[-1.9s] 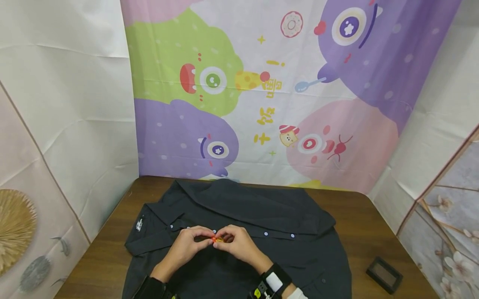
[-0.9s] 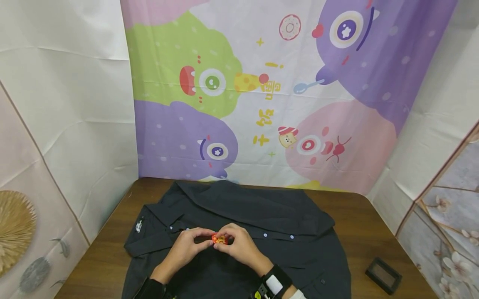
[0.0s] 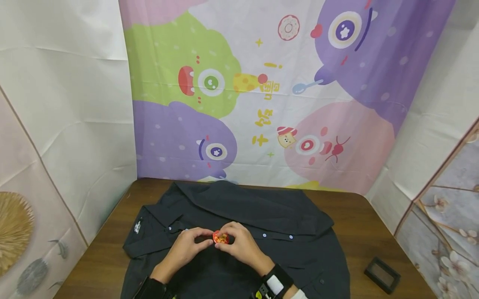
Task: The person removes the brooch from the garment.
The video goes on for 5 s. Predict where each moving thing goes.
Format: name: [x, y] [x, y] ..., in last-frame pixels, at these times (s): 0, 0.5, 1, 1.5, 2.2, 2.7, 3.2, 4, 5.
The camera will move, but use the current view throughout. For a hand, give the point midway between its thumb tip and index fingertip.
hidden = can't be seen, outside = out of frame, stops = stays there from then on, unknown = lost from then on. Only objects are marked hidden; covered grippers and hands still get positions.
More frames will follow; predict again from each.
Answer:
round red and yellow brooch: [221, 238] [222, 236] [224, 235] [231, 233] [237, 231] [241, 230] [244, 230] [249, 230] [254, 230]
left hand: [214, 233] [212, 233] [211, 234] [211, 234] [211, 235] [211, 237] [210, 238] [208, 242] [206, 249]
right hand: [215, 237] [216, 235] [218, 233] [223, 231] [230, 228] [234, 228] [237, 228] [241, 227] [247, 228]

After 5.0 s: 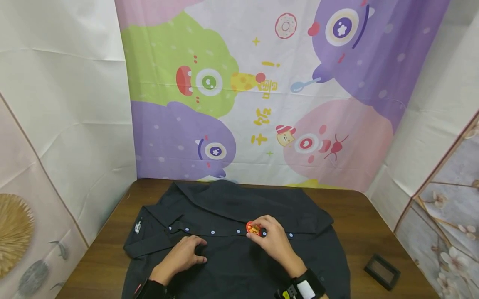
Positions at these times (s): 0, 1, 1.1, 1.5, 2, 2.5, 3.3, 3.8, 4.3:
round red and yellow brooch: [254, 228] [264, 227] [265, 227] [268, 227] [272, 226] [276, 227] [283, 226] [288, 227] [292, 227]
right hand: [246, 227] [255, 225] [256, 225] [259, 225] [263, 225] [267, 226] [274, 224] [278, 224] [282, 225]

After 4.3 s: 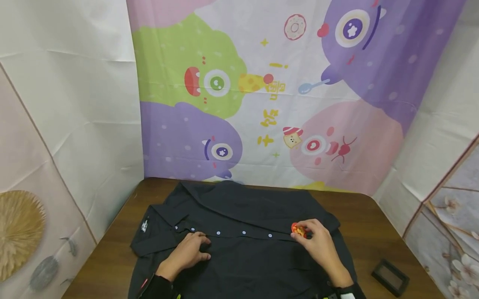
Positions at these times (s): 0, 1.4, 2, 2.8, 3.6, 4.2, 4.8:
round red and yellow brooch: [299, 229] [313, 230] [319, 229] [328, 232] [336, 235] [343, 238] [347, 239]
right hand: [289, 227] [303, 227] [308, 225] [317, 227] [325, 229] [331, 233] [335, 234]

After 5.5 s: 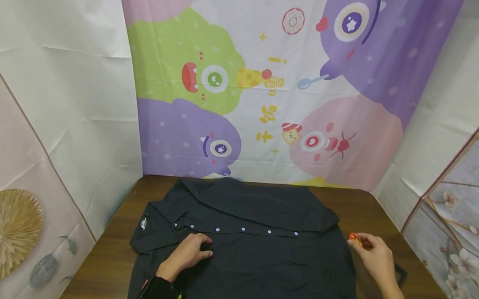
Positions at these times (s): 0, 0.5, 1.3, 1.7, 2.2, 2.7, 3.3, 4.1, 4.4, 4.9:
round red and yellow brooch: [356, 240] [366, 242] [380, 246] [385, 249] [385, 254] [384, 259] [386, 261] [387, 267] stops
right hand: [344, 234] [354, 236] [368, 240] [373, 242] [373, 246] [372, 251] [373, 254] [375, 260] stops

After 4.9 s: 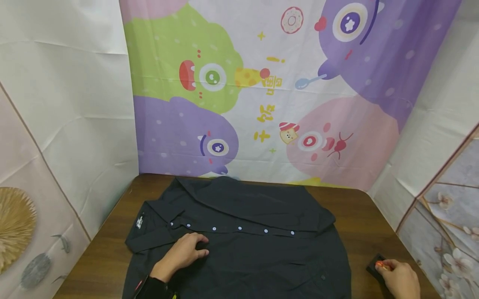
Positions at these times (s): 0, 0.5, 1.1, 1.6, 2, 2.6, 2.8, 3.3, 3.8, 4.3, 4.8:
right hand: [372, 259] [371, 257] [370, 254] [370, 251] [369, 248] [365, 241] [362, 240] [358, 234] [347, 228] [339, 223] [331, 220]

